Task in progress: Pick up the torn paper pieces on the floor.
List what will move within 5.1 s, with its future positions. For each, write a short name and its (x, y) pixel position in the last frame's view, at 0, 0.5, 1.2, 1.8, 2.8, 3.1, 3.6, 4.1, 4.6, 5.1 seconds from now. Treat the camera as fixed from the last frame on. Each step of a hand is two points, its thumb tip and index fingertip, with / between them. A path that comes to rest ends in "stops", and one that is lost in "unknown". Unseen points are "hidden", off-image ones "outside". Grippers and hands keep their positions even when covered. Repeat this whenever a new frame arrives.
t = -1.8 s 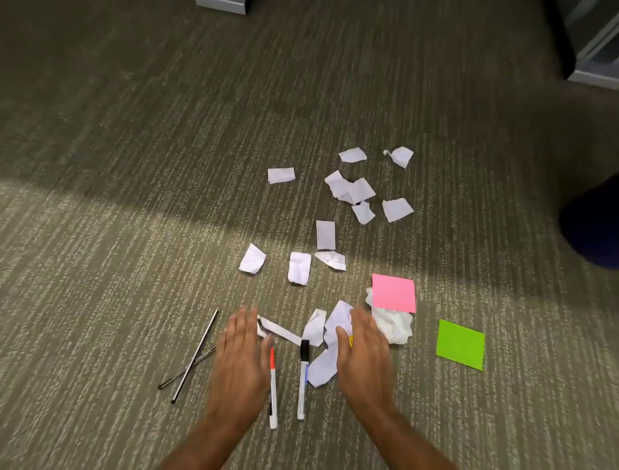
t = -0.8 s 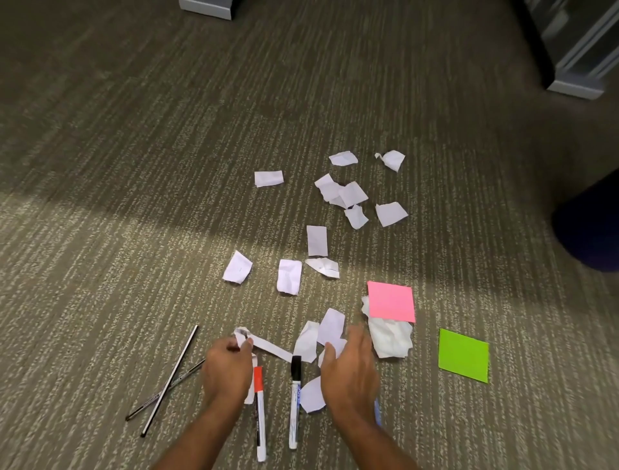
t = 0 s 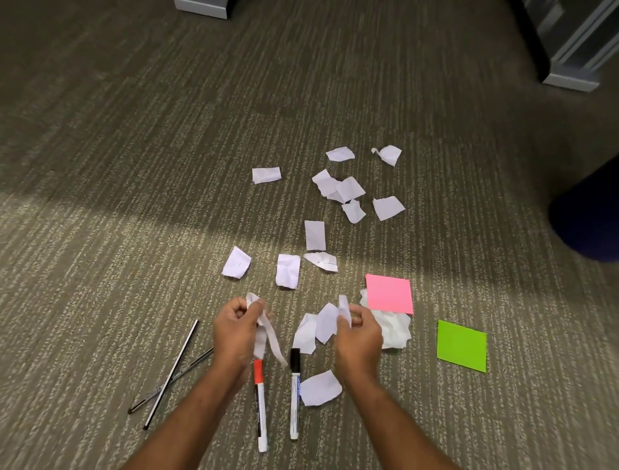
long white paper strip: (266, 329) (284, 325) (282, 390) (271, 424) (281, 391) (264, 381) (261, 340) (246, 327) (230, 315) (229, 321)
torn white paper piece: (327, 322) (329, 320) (327, 316) (321, 323) (383, 324) (381, 327) (369, 302) (363, 307) (342, 290) (344, 295)
torn white paper piece: (306, 333) (306, 333) (305, 330) (316, 375) hidden hidden hidden hidden hidden hidden
torn white paper piece: (320, 389) (320, 389) (320, 389) (329, 385) (316, 333) (298, 319) (274, 281) (285, 271) (234, 249) (238, 257)
crumpled white tissue: (392, 328) (392, 328) (392, 328) (392, 328) (383, 327) (378, 328) (351, 301) (347, 309) (332, 292) (334, 298)
torn white paper piece: (287, 270) (287, 270) (287, 270) (287, 270) (287, 270) (287, 270) (287, 270) (292, 265) (239, 242) (239, 250)
left hand: (261, 305)/(255, 312) (301, 323)/(289, 317) (308, 331)/(298, 326) (321, 391)/(306, 383) (319, 330)/(305, 341) (299, 313)/(290, 323) (282, 280)/(269, 274) (296, 275)/(277, 273) (244, 255)/(234, 261) (247, 264)/(229, 266)
right hand: (341, 316)/(344, 309) (329, 312)/(334, 322) (329, 317)/(345, 300) (323, 319)/(331, 323) (383, 326)/(390, 327) (379, 329)/(383, 332) (358, 317)/(357, 304) (351, 323)/(355, 305) (338, 305)/(343, 291) (341, 311)/(353, 286)

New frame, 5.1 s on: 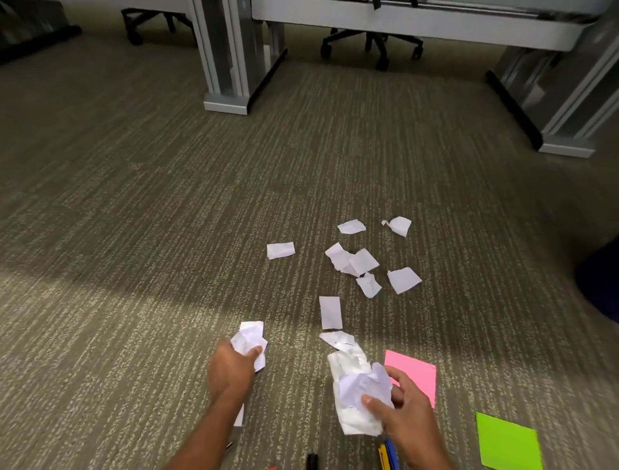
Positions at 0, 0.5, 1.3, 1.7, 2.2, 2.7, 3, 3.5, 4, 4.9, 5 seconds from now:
long white paper strip: (239, 417) (246, 417) (286, 380) (284, 389) (277, 394) (275, 396) (277, 395) (266, 401) (242, 421) (274, 360) (294, 343)
torn white paper piece: (366, 388) (345, 361) (331, 348) (329, 350) (322, 355) (321, 356) (321, 355) (320, 325) (316, 314) (349, 263) (385, 227)
torn white paper piece: (251, 345) (252, 346) (277, 295) (276, 302) (270, 308) (267, 307) (269, 307) (258, 312) (239, 324) (236, 240) (246, 188)
crumpled white tissue: (354, 392) (338, 363) (322, 346) (319, 347) (312, 353) (311, 355) (311, 353) (313, 320) (309, 310) (334, 249) (365, 207)
rectangular white paper piece: (331, 312) (331, 312) (331, 312) (331, 312) (331, 312) (331, 312) (331, 312) (331, 312) (328, 300) (372, 242) (410, 204)
left hand: (260, 348)/(240, 350) (265, 350)/(257, 356) (290, 295)/(287, 302) (288, 303)/(282, 308) (283, 309)/(278, 313) (281, 308)/(275, 316) (283, 308)/(277, 319) (274, 314)/(268, 322) (255, 325)/(247, 332) (256, 235)/(248, 258) (274, 179)/(263, 204)
right hand: (363, 407)/(374, 375) (348, 369)/(349, 358) (341, 346)/(340, 329) (338, 346)/(336, 332) (330, 350)/(329, 336) (330, 356)/(328, 340) (328, 347)/(329, 338) (328, 330)/(330, 321) (322, 318)/(329, 307) (346, 271)/(347, 263) (378, 236)/(379, 225)

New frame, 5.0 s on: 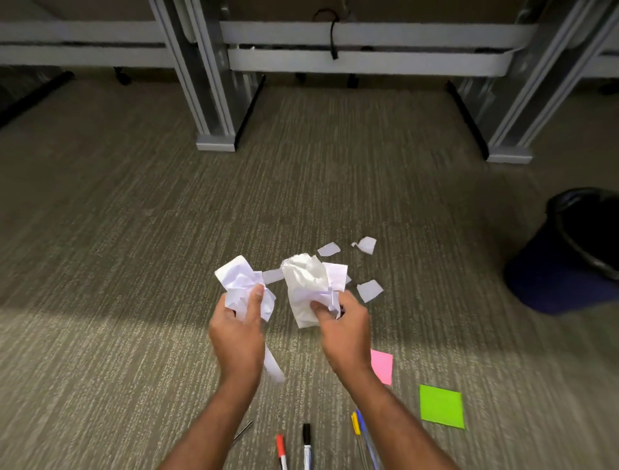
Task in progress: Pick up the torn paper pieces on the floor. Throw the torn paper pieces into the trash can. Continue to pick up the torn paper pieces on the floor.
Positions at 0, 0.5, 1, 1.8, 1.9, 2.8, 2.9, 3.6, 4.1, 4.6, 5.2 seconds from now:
long white paper strip: (274, 365) (609, 297) outside hidden hidden hidden hidden hidden hidden hidden hidden
torn white paper piece: (319, 297) outside outside outside outside hidden hidden hidden hidden hidden hidden
torn white paper piece: (245, 288) (469, 17) outside outside (617, 201) hidden hidden hidden hidden hidden hidden
crumpled white tissue: (308, 288) outside outside outside outside hidden hidden hidden hidden hidden hidden
rectangular white paper piece: (336, 277) outside outside outside outside hidden hidden hidden hidden hidden hidden
left hand: (258, 286)/(254, 295) outside/(487, 42) outside outside outside/(597, 200) outside/(590, 155) (614, 170)/(572, 149) (338, 204)/(266, 154) (283, 194)/(226, 146) (324, 252)/(295, 224) (332, 292)/(324, 274)
right hand: (315, 302)/(317, 295) outside outside outside outside outside outside (522, 173)/(532, 136) (492, 146)/(510, 121) (415, 224)/(427, 206) (363, 283)/(369, 267)

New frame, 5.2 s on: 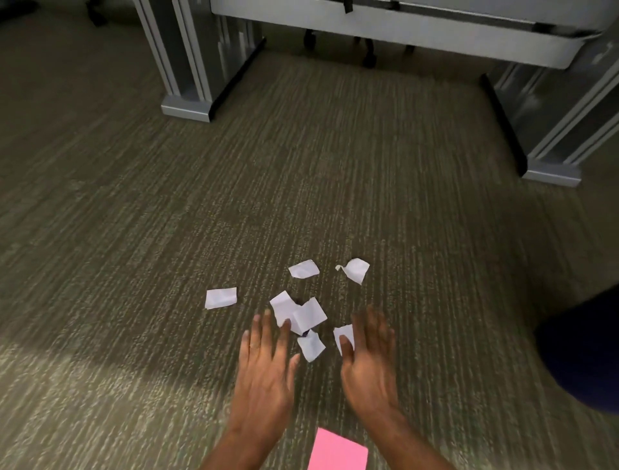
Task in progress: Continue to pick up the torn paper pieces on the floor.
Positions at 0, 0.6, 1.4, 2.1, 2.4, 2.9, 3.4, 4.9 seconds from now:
square white paper piece: (344, 338) (344, 340) (340, 329) (342, 338) (335, 326) (320, 306) (316, 310) (308, 310)
torn white paper piece: (310, 346) (310, 346) (292, 319) (283, 307) (275, 297) (307, 303) hidden hidden
rectangular white paper piece: (221, 298) (221, 298) (221, 298) (221, 298) (221, 298) (221, 298) (221, 298) (235, 309)
left hand: (292, 353)/(284, 319) (309, 350)/(300, 327) (290, 319)/(285, 317) (290, 310)/(275, 310) (282, 307)/(277, 304) (310, 317)/(307, 312) (309, 327)/(306, 323) (235, 308)/(224, 301)
right hand: (345, 339)/(358, 313) (346, 347)/(343, 327) (340, 337)/(349, 318) (343, 344)/(347, 331) (337, 330)/(340, 322) (326, 301)/(316, 299) (308, 318)/(309, 311) (303, 316)/(318, 296)

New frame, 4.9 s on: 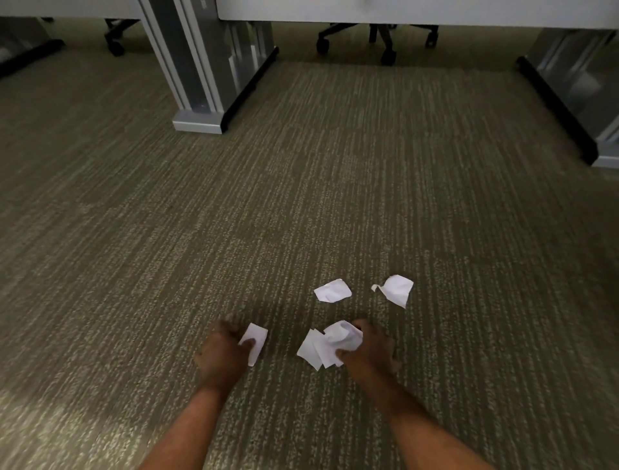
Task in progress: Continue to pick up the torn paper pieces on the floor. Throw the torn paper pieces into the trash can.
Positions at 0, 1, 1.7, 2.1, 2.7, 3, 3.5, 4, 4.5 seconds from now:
square white paper piece: (341, 340) (342, 342) (353, 353) (364, 376) (388, 431) hidden hidden outside outside
overlapping white paper pieces: (318, 349) (330, 354) (347, 357) (361, 371) (382, 423) outside hidden outside hidden
rectangular white paper piece: (253, 343) (312, 341) (317, 357) (323, 365) (286, 444) hidden hidden outside outside
left hand: (253, 341)/(241, 332) (322, 347)/(318, 342) (333, 363)/(330, 353) (330, 369)/(334, 360) (297, 428)/(296, 407) unknown
right hand: (335, 348)/(353, 323) (338, 349)/(350, 334) (346, 373)/(342, 343) (338, 390)/(335, 365) (372, 422)/(371, 404) unknown

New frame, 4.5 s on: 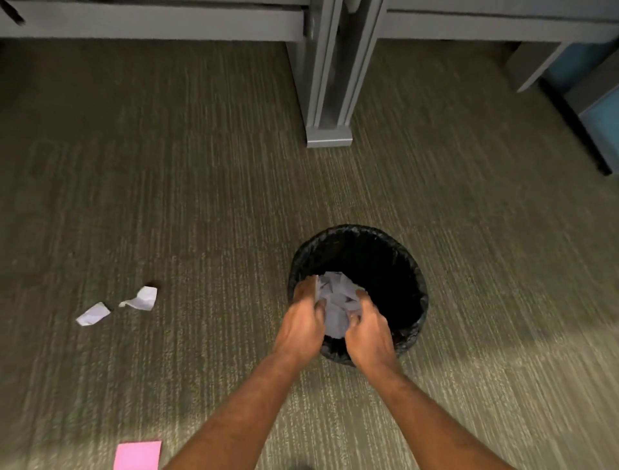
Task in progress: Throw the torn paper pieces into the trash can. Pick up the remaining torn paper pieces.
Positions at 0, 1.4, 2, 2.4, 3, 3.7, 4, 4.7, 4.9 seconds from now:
small white paper scrap: (93, 314) (93, 314) (93, 314) (96, 312) (101, 321) (65, 362) (159, 344) (329, 302) hidden
white paper scrap with curled tail: (143, 298) (143, 298) (143, 298) (142, 296) (141, 296) (96, 339) (244, 323) (369, 316) hidden
left hand: (322, 297)/(319, 273) (72, 348)/(54, 329) (108, 325)/(94, 310) (104, 324)/(96, 304) (92, 347)/(94, 333) (45, 400)/(46, 385) (157, 374)/(161, 367) (354, 313)/(349, 300) (340, 332)/(329, 307)
right hand: (354, 312)/(357, 288) (124, 328)/(115, 309) (138, 316)/(128, 301) (146, 309)/(132, 296) (145, 308)/(132, 300) (125, 365)/(110, 332) (252, 359)/(246, 321) (375, 321)/(374, 298) (360, 334)/(359, 311)

